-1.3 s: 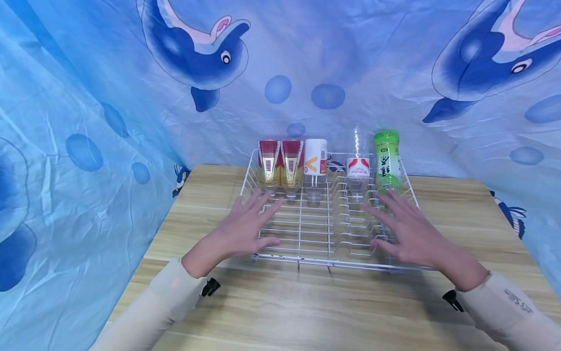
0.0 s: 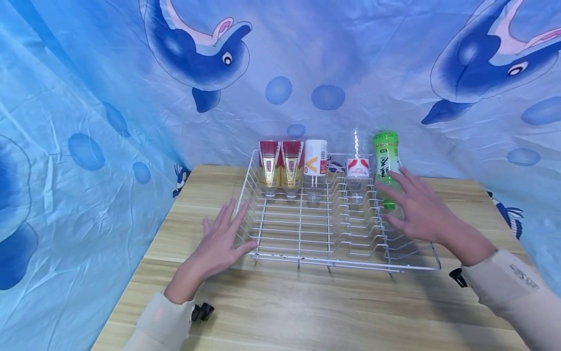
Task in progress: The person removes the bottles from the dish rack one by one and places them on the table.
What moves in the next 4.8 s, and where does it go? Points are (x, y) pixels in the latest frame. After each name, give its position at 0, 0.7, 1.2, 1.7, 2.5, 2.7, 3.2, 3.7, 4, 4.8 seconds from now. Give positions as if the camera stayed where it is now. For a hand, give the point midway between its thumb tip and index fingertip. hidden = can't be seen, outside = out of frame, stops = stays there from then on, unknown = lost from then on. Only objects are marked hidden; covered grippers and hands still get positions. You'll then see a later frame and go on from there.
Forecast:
right hand: (377, 200) (384, 190) (397, 172) (391, 166) (385, 159) (383, 159) (389, 160) (390, 160) stops

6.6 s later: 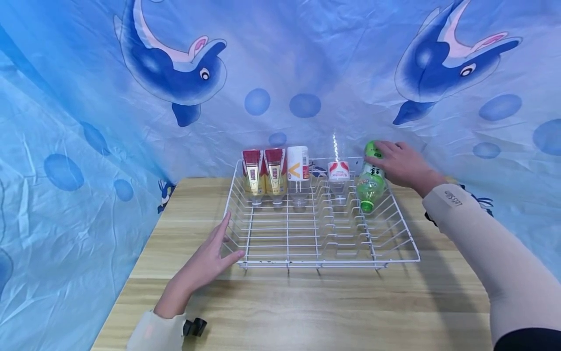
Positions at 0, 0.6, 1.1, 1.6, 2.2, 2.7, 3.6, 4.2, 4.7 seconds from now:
green plastic tea bottle: (372, 178) (369, 181) (365, 184) (365, 185) (361, 184) (363, 184) (362, 179) (364, 174) (366, 171)
left hand: (230, 232) (230, 232) (232, 232) (234, 232) (236, 228) (249, 220) (269, 206) (280, 200) (293, 193)
right hand: (372, 164) (370, 171) (366, 174) (366, 175) (364, 179) stops

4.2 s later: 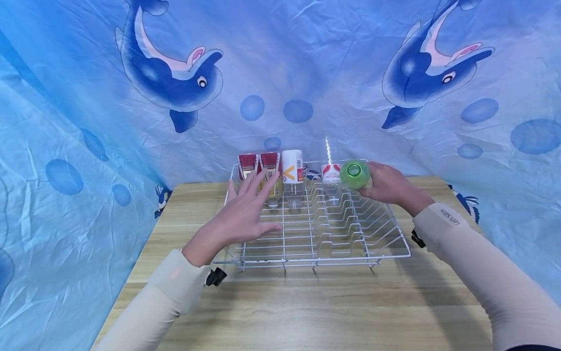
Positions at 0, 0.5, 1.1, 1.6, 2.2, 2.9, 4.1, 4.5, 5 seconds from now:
green plastic tea bottle: (355, 175) (357, 173) (361, 170) (360, 165) (356, 162) (353, 161) (348, 164) stops
left hand: (276, 200) (288, 194) (299, 182) (312, 174) (317, 176) (328, 178) (341, 181) stops
right hand: (354, 182) (353, 182) (356, 185) (354, 179) (351, 179) (345, 179) (342, 183) stops

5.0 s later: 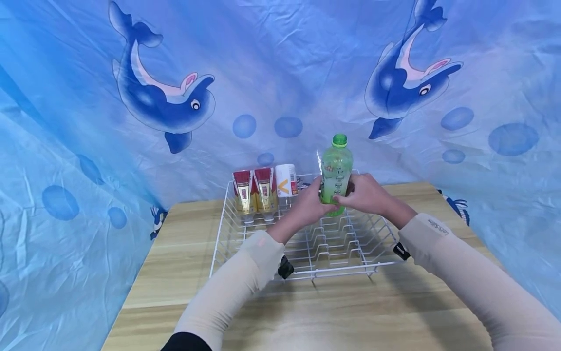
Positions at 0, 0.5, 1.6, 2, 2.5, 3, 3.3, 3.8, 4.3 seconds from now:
green plastic tea bottle: (337, 175) (338, 175) (335, 175) (335, 174) (332, 172) (330, 172) (328, 170) (326, 168) (322, 164)
left hand: (331, 193) (331, 195) (331, 194) (329, 193) (328, 190) (326, 189) (323, 188) (321, 186) (317, 182)
right hand: (331, 193) (331, 194) (330, 193) (328, 194) (333, 191) (340, 192) (347, 198) (355, 210) (360, 221)

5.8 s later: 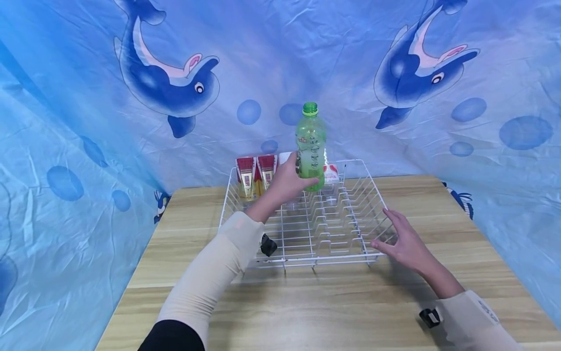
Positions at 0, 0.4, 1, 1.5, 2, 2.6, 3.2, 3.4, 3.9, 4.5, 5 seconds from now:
green plastic tea bottle: (311, 147) (305, 147) (294, 147) (291, 147) (281, 146) (274, 147) (255, 148) (248, 149) (223, 150) (199, 155) (191, 161)
left hand: (308, 166) (302, 164) (293, 164) (289, 165) (281, 166) (274, 165) (256, 167) (250, 167) (227, 168) (203, 172) (195, 177)

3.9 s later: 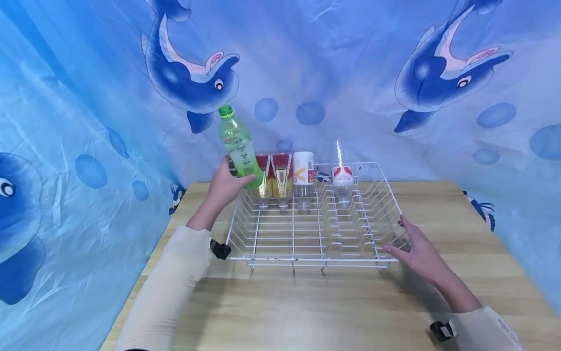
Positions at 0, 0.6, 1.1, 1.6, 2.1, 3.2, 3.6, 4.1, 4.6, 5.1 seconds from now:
green plastic tea bottle: (239, 147) (215, 151) (208, 157) (208, 166) (209, 175) (216, 185) (218, 189) (220, 191) stops
left hand: (243, 165) (218, 168) (211, 172) (209, 181) (209, 190) (215, 200) (216, 202) (219, 204) stops

